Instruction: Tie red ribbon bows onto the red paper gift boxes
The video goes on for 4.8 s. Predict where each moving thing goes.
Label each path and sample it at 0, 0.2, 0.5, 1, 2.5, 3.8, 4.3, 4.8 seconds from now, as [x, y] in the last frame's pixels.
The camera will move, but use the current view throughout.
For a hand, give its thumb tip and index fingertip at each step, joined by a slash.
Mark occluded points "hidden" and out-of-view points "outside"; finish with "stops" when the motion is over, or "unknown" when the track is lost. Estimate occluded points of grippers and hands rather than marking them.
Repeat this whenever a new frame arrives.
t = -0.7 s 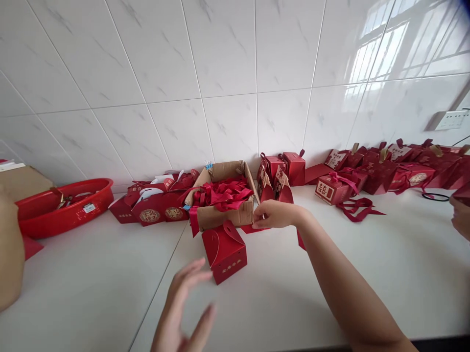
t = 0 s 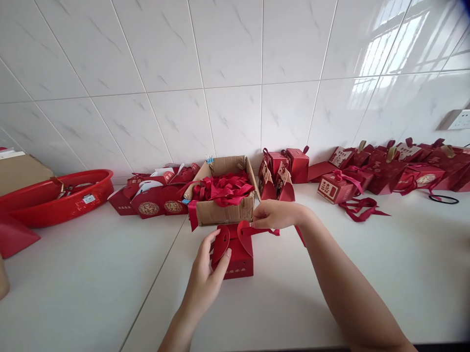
red paper gift box with gold lettering and rounded flaps: [234, 251] [238, 254] [242, 254] [241, 256] [231, 251] [243, 245] [240, 247] [240, 248]
red satin ribbon: [266, 231] [268, 233] [270, 232] [269, 233] [243, 216] [267, 223] [259, 234] [259, 235]
left hand: [227, 247]/[221, 231] [230, 249]/[224, 231] [235, 245]/[242, 228] [240, 232]/[245, 234] [218, 234]/[206, 238] [230, 224]/[233, 211] unknown
right hand: [255, 228]/[269, 223] [256, 229]/[270, 224] [258, 228]/[271, 223] [253, 230]/[268, 226] [243, 190]/[246, 198] [265, 190]/[274, 198] [241, 220]/[254, 221] [240, 221]/[251, 222]

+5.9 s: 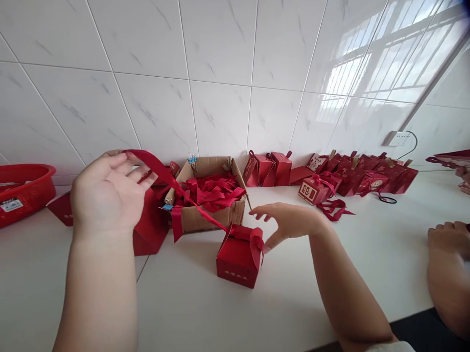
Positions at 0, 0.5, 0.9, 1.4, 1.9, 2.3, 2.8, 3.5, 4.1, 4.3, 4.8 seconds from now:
red paper gift box with gold lettering and rounded flaps: [239, 256] [239, 256] [239, 256] [229, 261] [220, 257] [204, 258] [216, 261] [218, 268] stops
red satin ribbon: [204, 213] [191, 210] [186, 215] [204, 235] [212, 237] [198, 236] [213, 239] [219, 243] stops
left hand: [129, 159]/[126, 160] [89, 154]/[86, 151] [89, 158]/[70, 136] [161, 175]/[162, 166] [164, 176]/[166, 166] [152, 168]/[148, 141] [135, 165]/[133, 129] [171, 169]/[157, 132] [182, 171]/[173, 155] [186, 171]/[180, 156] [178, 167]/[168, 155]
right hand: [261, 251]/[248, 218] [264, 255]/[258, 231] [254, 254]/[262, 249] [258, 215]/[265, 222] [274, 191]/[284, 187] [252, 218]/[256, 216] [259, 199]/[257, 198] [260, 185]/[267, 201] [267, 180]/[274, 197] stops

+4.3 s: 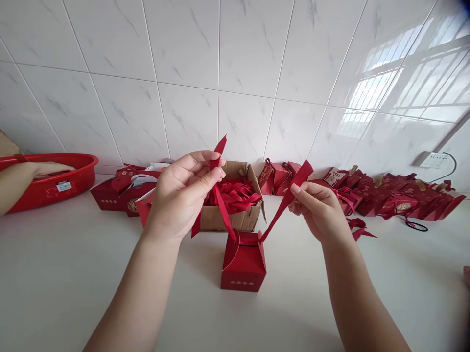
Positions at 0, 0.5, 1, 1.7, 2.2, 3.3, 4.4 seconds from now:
red paper gift box with gold lettering and rounded flaps: [244, 262] [243, 262] [244, 262] [245, 277] [248, 274] [250, 278] [254, 282]
red satin ribbon: [248, 241] [246, 240] [246, 240] [248, 253] [251, 249] [254, 256] [277, 232]
left hand: [224, 172]/[221, 159] [218, 168]/[211, 157] [191, 158]/[203, 157] [206, 160]/[203, 168] [212, 162]/[211, 167] [217, 166]/[216, 172] [279, 210]/[263, 185]
right hand: [292, 188]/[298, 205] [291, 189]/[298, 206] [291, 190]/[299, 206] [295, 194]/[301, 209] [316, 186]/[316, 199] [314, 187]/[316, 213] [274, 212]/[268, 218]

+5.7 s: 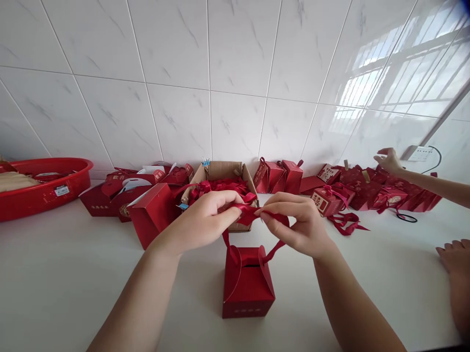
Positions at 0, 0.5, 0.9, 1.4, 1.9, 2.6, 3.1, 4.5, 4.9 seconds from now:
red paper gift box with gold lettering and rounded flaps: [248, 284] [248, 284] [248, 284] [257, 296] [256, 314] outside stops
red satin ribbon: [248, 215] [248, 210] [252, 206] [251, 211] [252, 249] [248, 262] [247, 261] [249, 273] [249, 272]
left hand: [246, 208]/[249, 219] [247, 196]/[248, 220] [249, 217]/[252, 216] [227, 231]/[230, 201] [176, 274]/[172, 233] [155, 314]/[155, 285] [154, 320]/[161, 303] [238, 265]/[216, 283] [237, 266]/[218, 283]
right hand: [265, 217]/[256, 222] [265, 214]/[253, 213] [265, 206]/[255, 204] [291, 208]/[282, 209] [323, 243]/[312, 239] [331, 275]/[329, 286] [330, 272]/[328, 261] [274, 277]/[284, 293] [278, 266]/[278, 279]

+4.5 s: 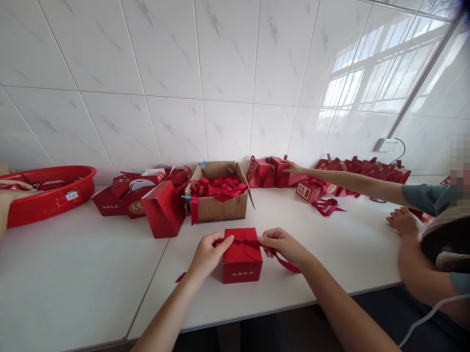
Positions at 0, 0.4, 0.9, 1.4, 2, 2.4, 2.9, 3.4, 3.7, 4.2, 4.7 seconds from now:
red satin ribbon: [242, 242] [243, 241] [248, 240] [249, 239] [249, 238] [242, 237] [254, 227] [247, 234] [246, 234] [246, 239] [248, 240]
left hand: [233, 235]/[217, 250] [233, 236]/[219, 250] [247, 229]/[247, 227] [245, 228]/[245, 231] [230, 237]/[218, 252] [235, 232]/[226, 251] [252, 208]/[256, 208] [245, 236]/[243, 236] [244, 237]/[244, 233] [245, 239]/[248, 241] [245, 234]/[247, 234]
right hand: [260, 238]/[268, 251] [262, 230]/[263, 240] [255, 236]/[247, 235] [248, 236]/[245, 236] [251, 230]/[251, 240] [246, 234]/[244, 239] [243, 239]/[250, 251] [249, 231]/[254, 242] [248, 232]/[251, 232] [250, 242]/[244, 242] [250, 237]/[248, 248]

